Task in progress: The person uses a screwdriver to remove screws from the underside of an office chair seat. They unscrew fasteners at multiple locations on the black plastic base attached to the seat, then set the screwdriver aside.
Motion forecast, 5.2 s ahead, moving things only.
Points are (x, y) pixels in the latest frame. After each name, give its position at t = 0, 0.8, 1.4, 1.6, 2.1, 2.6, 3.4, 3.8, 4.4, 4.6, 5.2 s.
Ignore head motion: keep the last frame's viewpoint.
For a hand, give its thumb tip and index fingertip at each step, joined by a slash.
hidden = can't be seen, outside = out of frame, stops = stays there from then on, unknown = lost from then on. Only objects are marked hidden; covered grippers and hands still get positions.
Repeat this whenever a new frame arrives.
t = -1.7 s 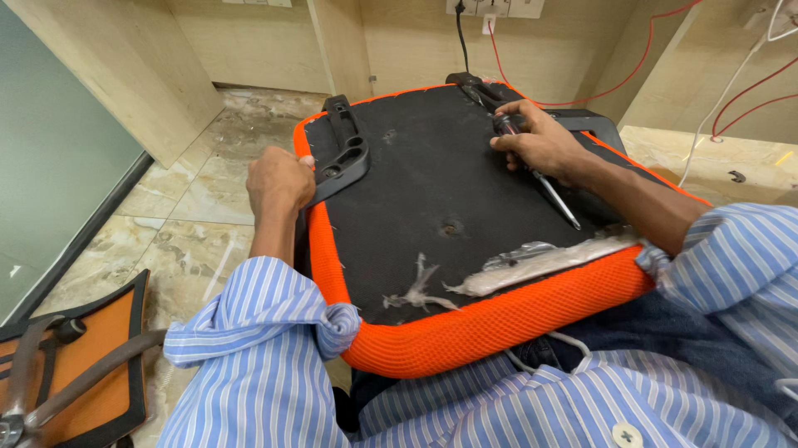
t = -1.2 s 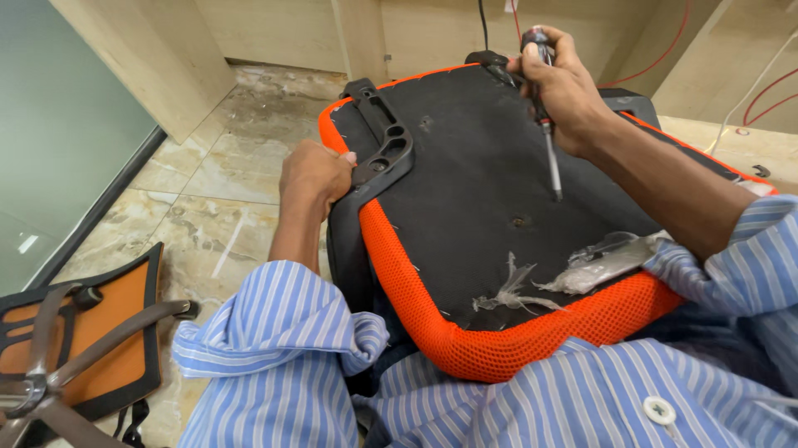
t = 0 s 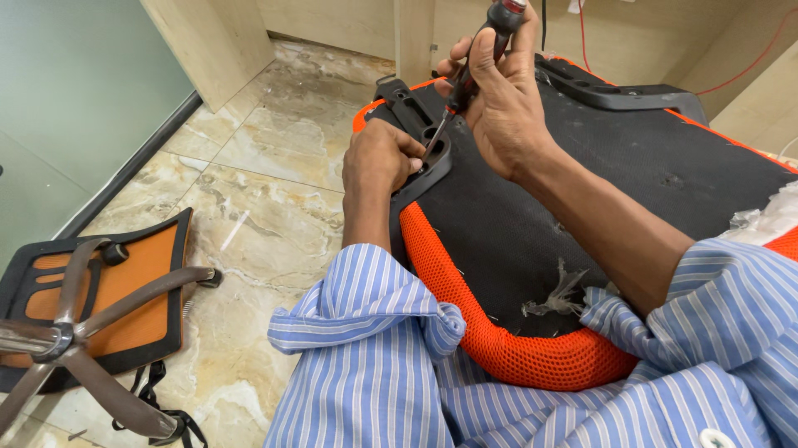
red and black screwdriver: (471, 75) (474, 73) (448, 60) (449, 59) (446, 55) (470, 64) (461, 64) (457, 66) (453, 60) stops
left hand: (419, 164)/(422, 151) (423, 167)/(420, 161) (414, 161)/(413, 162) (416, 161)/(413, 155) (422, 157)/(425, 151) (419, 163)/(420, 152) (419, 170)/(426, 156) (436, 166)/(426, 153) (437, 143)/(426, 159) stops
right hand: (484, 37)/outside (474, 47)/outside (430, 70)/(471, 4) (426, 72)/(468, 7) (413, 71)/outside (452, 70)/(483, 22) (439, 82)/(479, 18) (421, 89)/(482, 31) (428, 75)/(467, 22) (423, 77)/(454, 22) (402, 56)/(448, 35)

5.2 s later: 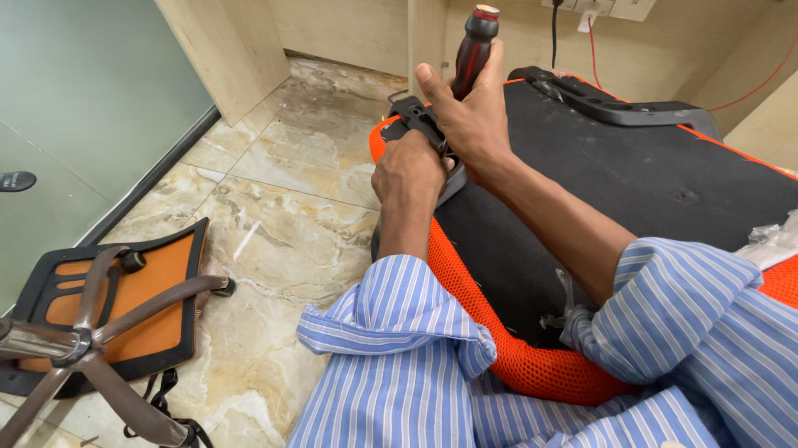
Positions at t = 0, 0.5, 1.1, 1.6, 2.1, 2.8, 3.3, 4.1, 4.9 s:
left hand: (449, 155)/(434, 157) (455, 165)/(438, 158) (444, 158)/(432, 163) (453, 168)/(429, 161) (449, 171)/(428, 160) (448, 170)/(427, 164) (448, 163)/(432, 168) (448, 169)/(427, 172) (440, 163)/(430, 173)
right hand: (419, 72)/(464, 51) (423, 76)/(450, 79) (448, 65)/(469, 75) (453, 68)/(467, 68) (421, 60)/(456, 79) (429, 83)/(464, 77) (429, 70)/(456, 65) (433, 93)/(446, 77) (427, 112)/(451, 99)

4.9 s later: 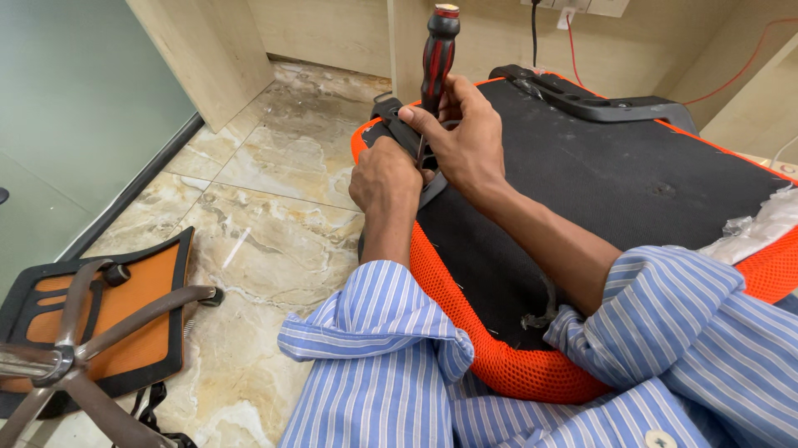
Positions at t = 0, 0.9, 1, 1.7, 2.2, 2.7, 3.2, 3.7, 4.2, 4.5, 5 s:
red and black screwdriver: (434, 80) (424, 81) (422, 82) (429, 83) (416, 90) (419, 88) (414, 86) (409, 87) (416, 82) (427, 79) (423, 83)
left hand: (422, 164)/(412, 175) (427, 163)/(413, 171) (425, 160)/(421, 170) (426, 164)/(411, 172) (418, 164)/(403, 166) (423, 160)/(404, 169) (420, 164)/(402, 171) (412, 156)/(401, 170) (432, 178)/(403, 172) (424, 168)/(408, 168) (429, 174)/(407, 172)
right hand: (405, 114)/(429, 101) (396, 114)/(423, 99) (399, 112)/(424, 96) (398, 111)/(432, 116) (396, 121)/(390, 99) (396, 116)/(422, 105) (405, 115)/(411, 77) (403, 126)/(401, 88) (407, 120)/(427, 75) (421, 110)/(427, 69) (420, 114)/(426, 74)

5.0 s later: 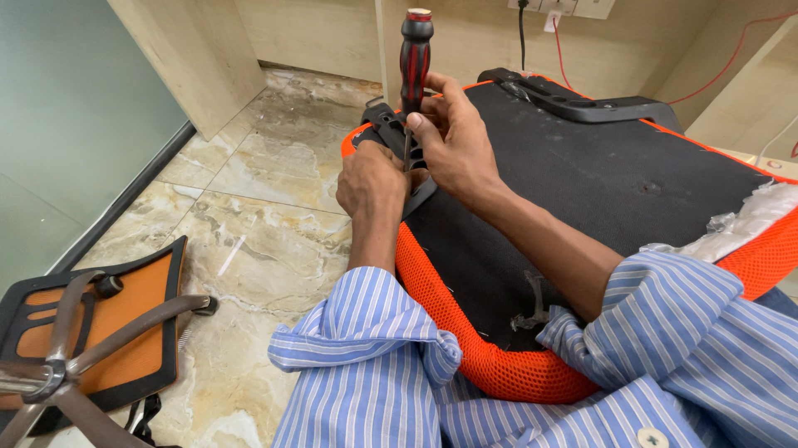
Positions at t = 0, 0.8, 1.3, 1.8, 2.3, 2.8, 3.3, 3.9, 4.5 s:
red and black screwdriver: (413, 85) (423, 79) (427, 82) (427, 85) (434, 81) (435, 84) (412, 82) stops
orange and black chair seat: (555, 225) (563, 219) (569, 216) stops
left hand: (421, 175)/(398, 173) (417, 172)/(410, 165) (392, 161)/(393, 148) (338, 112)/(362, 121) (381, 135)/(390, 145) (419, 170)/(420, 164) (415, 178)/(403, 168) (419, 180)/(400, 169) (416, 184)/(402, 175)
right hand: (411, 116)/(416, 75) (412, 112)/(413, 76) (410, 115)/(417, 78) (406, 115)/(418, 83) (413, 111)/(426, 79) (406, 117)/(425, 100) (392, 124)/(414, 74) (391, 135)/(418, 82) (392, 124)/(414, 88)

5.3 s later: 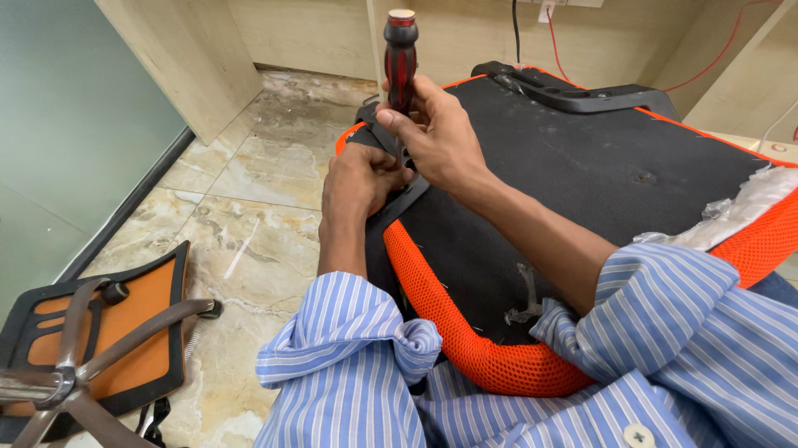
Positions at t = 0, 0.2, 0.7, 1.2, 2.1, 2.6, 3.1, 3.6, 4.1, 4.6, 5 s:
red and black screwdriver: (400, 82) (381, 92) (412, 73) (435, 53) (433, 59) (425, 63) (461, 69) (445, 67) (457, 66) (451, 70) (444, 68)
left hand: (411, 179)/(392, 166) (402, 173)/(394, 160) (416, 172)/(402, 169) (438, 159)/(431, 148) (438, 151)/(435, 144) (441, 165)/(427, 156) (442, 173)/(426, 160) (442, 165)/(429, 153) (443, 162)/(435, 147) (445, 167)/(431, 155) (441, 169)/(432, 156)
right hand: (380, 113)/(384, 86) (372, 123)/(369, 84) (394, 101)/(411, 68) (419, 91)/(449, 54) (442, 91)/(446, 55) (402, 96)/(426, 68) (421, 98)/(458, 77) (418, 102)/(445, 64) (443, 94)/(466, 47) (425, 101)/(447, 66) (424, 99)/(454, 52)

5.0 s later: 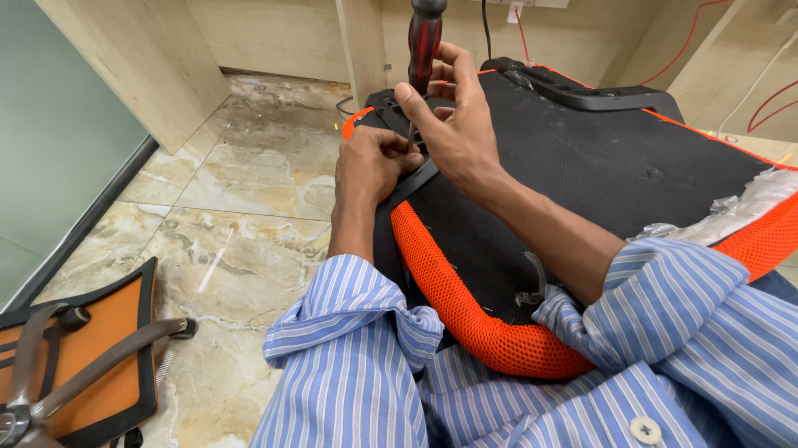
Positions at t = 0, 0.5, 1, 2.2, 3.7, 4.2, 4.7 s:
red and black screwdriver: (420, 65) (427, 65) (450, 75) (414, 63) (426, 62) (434, 67) (442, 72)
left hand: (420, 164)/(411, 151) (424, 159)/(411, 142) (430, 164)/(412, 152) (423, 154)/(419, 146) (425, 148)/(424, 140) (428, 157)/(412, 148) (429, 159)/(410, 151)
right hand: (402, 94)/(429, 49) (423, 93)/(432, 48) (407, 105)/(437, 64) (413, 90)/(420, 41) (417, 87)/(426, 49) (407, 97)/(428, 80) (401, 94)/(424, 60)

